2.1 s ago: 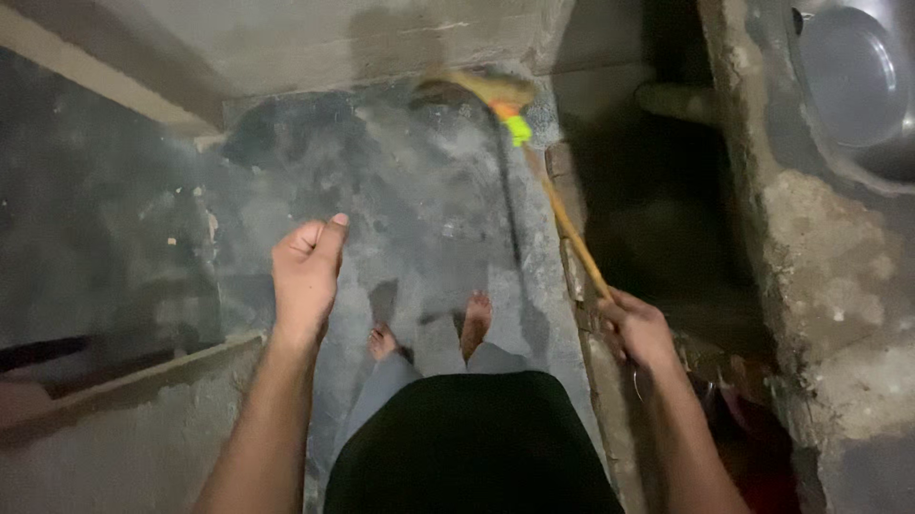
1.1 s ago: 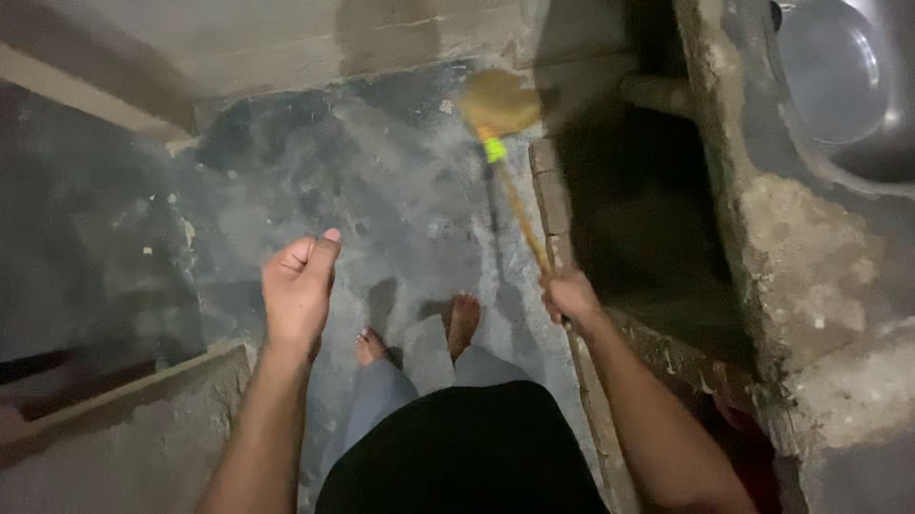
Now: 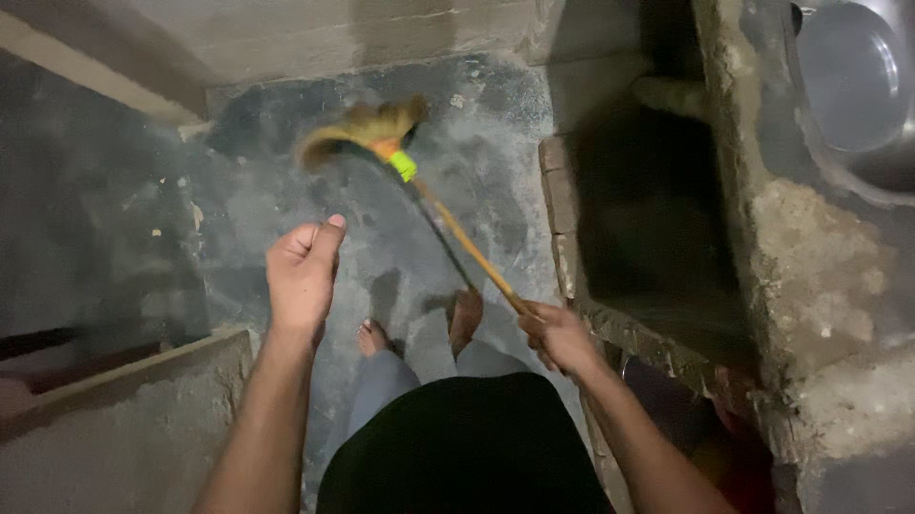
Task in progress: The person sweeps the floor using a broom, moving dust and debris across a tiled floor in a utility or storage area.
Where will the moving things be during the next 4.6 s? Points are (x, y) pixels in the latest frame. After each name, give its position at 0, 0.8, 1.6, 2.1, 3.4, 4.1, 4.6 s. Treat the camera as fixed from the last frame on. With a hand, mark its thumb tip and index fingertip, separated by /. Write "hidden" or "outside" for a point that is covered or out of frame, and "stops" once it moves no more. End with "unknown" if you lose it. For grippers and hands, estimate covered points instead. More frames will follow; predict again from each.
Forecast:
straw broom with wooden handle and green collar: (420, 190) (433, 168) (499, 141) (448, 179) (473, 174) (292, 256) (472, 257)
left hand: (336, 222)/(325, 264) (320, 226)/(311, 270) (310, 235)/(302, 278) (360, 212)/(346, 254) (296, 254)/(283, 297) (211, 292)/(196, 334) (217, 294)/(197, 329)
right hand: (524, 321)/(519, 306) (492, 274)/(489, 258) (526, 232)/(525, 242) (562, 308)/(559, 290) (544, 344)/(542, 350) (407, 358)/(431, 369) (488, 405)/(488, 432)

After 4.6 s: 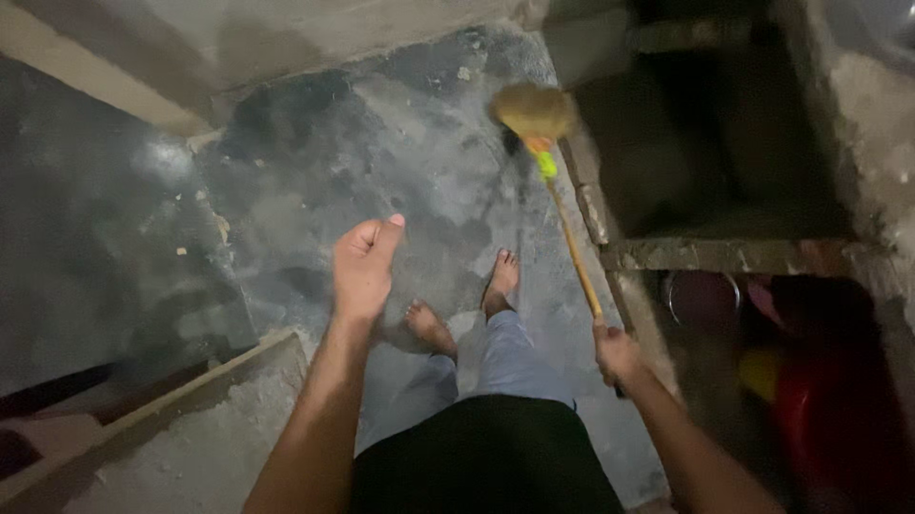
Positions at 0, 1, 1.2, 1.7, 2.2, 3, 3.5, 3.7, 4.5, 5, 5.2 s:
straw broom with wooden handle and green collar: (553, 190) (505, 219) (559, 258) (406, 335) (582, 314) (361, 388) (553, 351) (503, 364) (486, 355) (425, 435) (403, 462)
left hand: (396, 219)/(381, 256) (409, 251)/(395, 289) (414, 278)/(403, 317) (436, 376)/(426, 418) (394, 414)/(388, 459) outside outside outside outside outside outside
right hand: (599, 321)/(599, 349) (581, 368)/(581, 395) (588, 374)/(585, 401) (506, 399)/(520, 426) (622, 450)/(620, 478) (476, 452)/(492, 475) (574, 457)/(569, 487) (526, 472)/(527, 487) (553, 486)/(550, 507) outside outside

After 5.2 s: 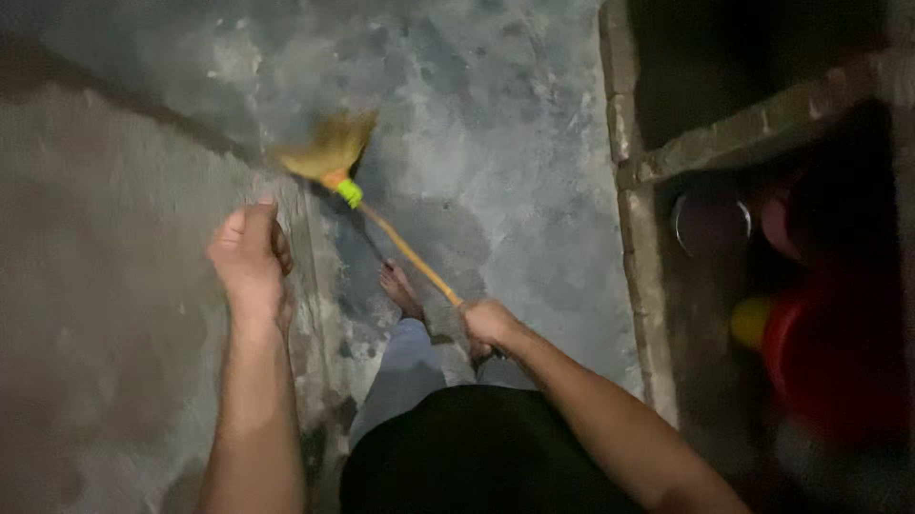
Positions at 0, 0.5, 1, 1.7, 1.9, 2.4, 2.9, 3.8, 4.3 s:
straw broom with wooden handle and green collar: (367, 211) (528, 169) (466, 162) outside (492, 34) (453, 64) (477, 248) (445, 37) (416, 256)
left hand: (264, 202)/(268, 239) (340, 243)/(340, 284) (361, 119)/(365, 157) (315, 45)/(329, 85) (322, 63)/(348, 101) (441, 203)/(482, 218) (498, 307)/(539, 312) (458, 303)/(497, 309) (457, 296)/(493, 297)
right hand: (461, 310)/(467, 326) (609, 302)/(609, 324) (548, 249)/(556, 267) (595, 106)/(600, 130) (582, 90)/(597, 113) (632, 32)/(635, 41) (605, 127)/(619, 124) (621, 16)/(627, 21) (513, 154)/(519, 147)

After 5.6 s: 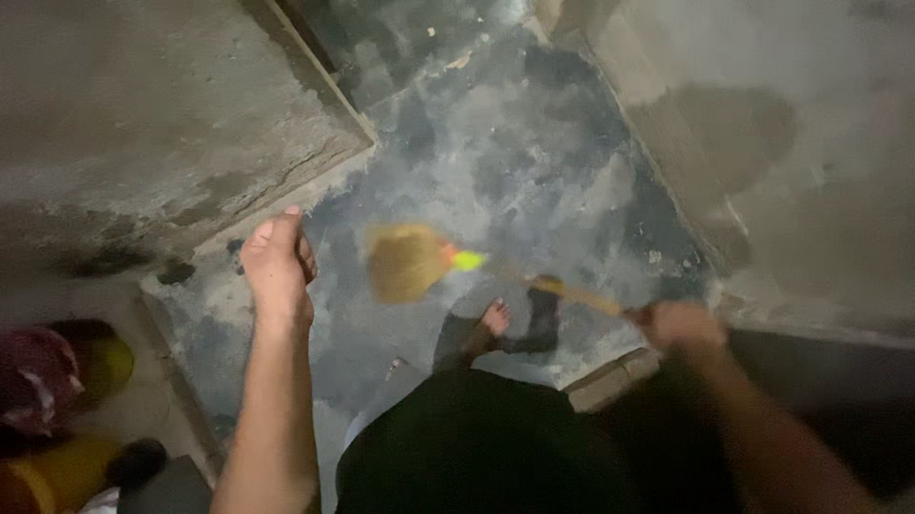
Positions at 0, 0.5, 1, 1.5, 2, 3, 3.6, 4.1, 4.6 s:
straw broom with wooden handle and green collar: (497, 267) (553, 127) (465, 207) (543, 187) (539, 268) (545, 290) (382, 132) (487, 283) (414, 163)
left hand: (292, 209)/(286, 249) (320, 171)/(309, 208) (381, 52)/(369, 80) (438, 25)/(408, 30) (446, 68)/(418, 73) (431, 82)/(407, 87) (352, 92)/(317, 104) (298, 120)/(261, 132) (322, 97)/(285, 107)
right hand: (637, 322)/(649, 332) (669, 273)/(681, 284) (559, 320)/(572, 328) (469, 371)/(459, 382) (444, 342)/(433, 340) (432, 368)/(424, 369) (352, 261)/(334, 275) (390, 368)/(371, 376) (383, 281)/(366, 304)

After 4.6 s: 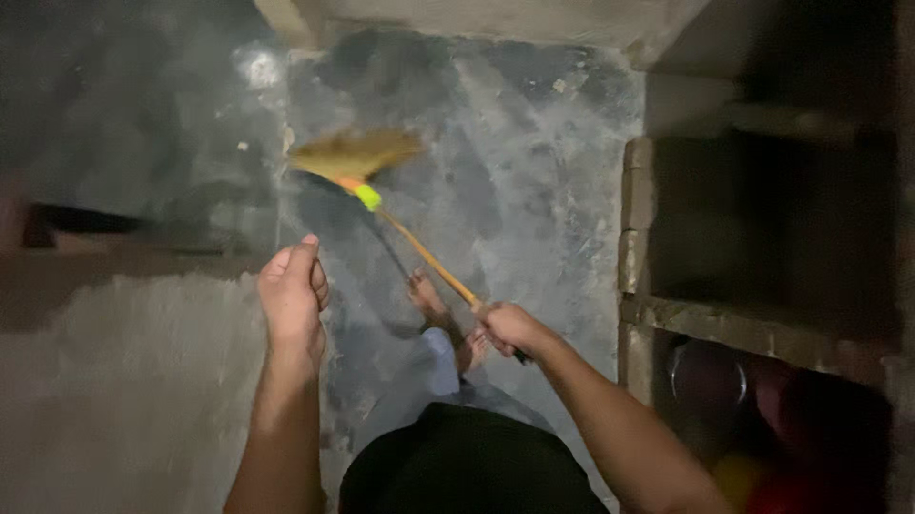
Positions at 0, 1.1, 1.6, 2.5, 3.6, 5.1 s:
straw broom with wooden handle and green collar: (387, 216) (429, 82) (679, 74) (632, 51) (465, 73) (351, 26)
left hand: (310, 240)/(302, 276) (336, 41)/(321, 75) outside/(446, 3) outside outside/(465, 21) (135, 72)/(133, 109)
right hand: (473, 307)/(484, 333) (540, 213)/(551, 235) (658, 193)/(658, 212) (708, 213)/(707, 224) (569, 173)/(587, 188) (434, 149)/(439, 171)

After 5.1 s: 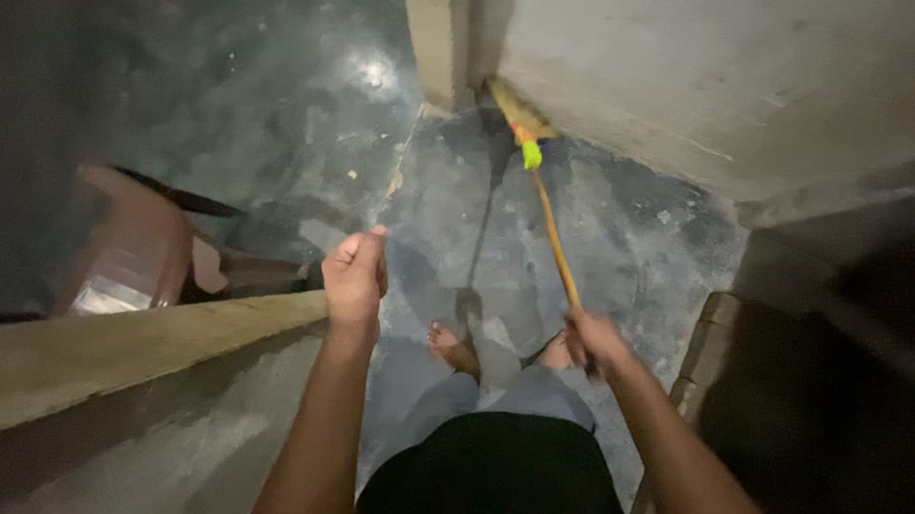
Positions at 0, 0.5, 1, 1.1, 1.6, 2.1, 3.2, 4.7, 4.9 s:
straw broom with wooden handle and green collar: (536, 178) (456, 185) (425, 194) (470, 192) (519, 232) (411, 209) (427, 232) (534, 240) (570, 264)
left hand: (378, 232)/(367, 270) (309, 265)/(303, 307) (339, 259)/(331, 297) (354, 250)/(343, 288) (385, 242)/(376, 273) (374, 251)/(366, 283) (402, 243)/(396, 271) (443, 261)/(461, 282) (441, 273)/(463, 293)
right hand: (571, 314)/(571, 339) (479, 302)/(480, 315) (528, 353)/(539, 359) (568, 368)/(574, 382) (544, 345)/(543, 363) (505, 344)/(518, 370) (523, 343)/(527, 350) (732, 198)/(735, 205) (745, 181)/(762, 180)

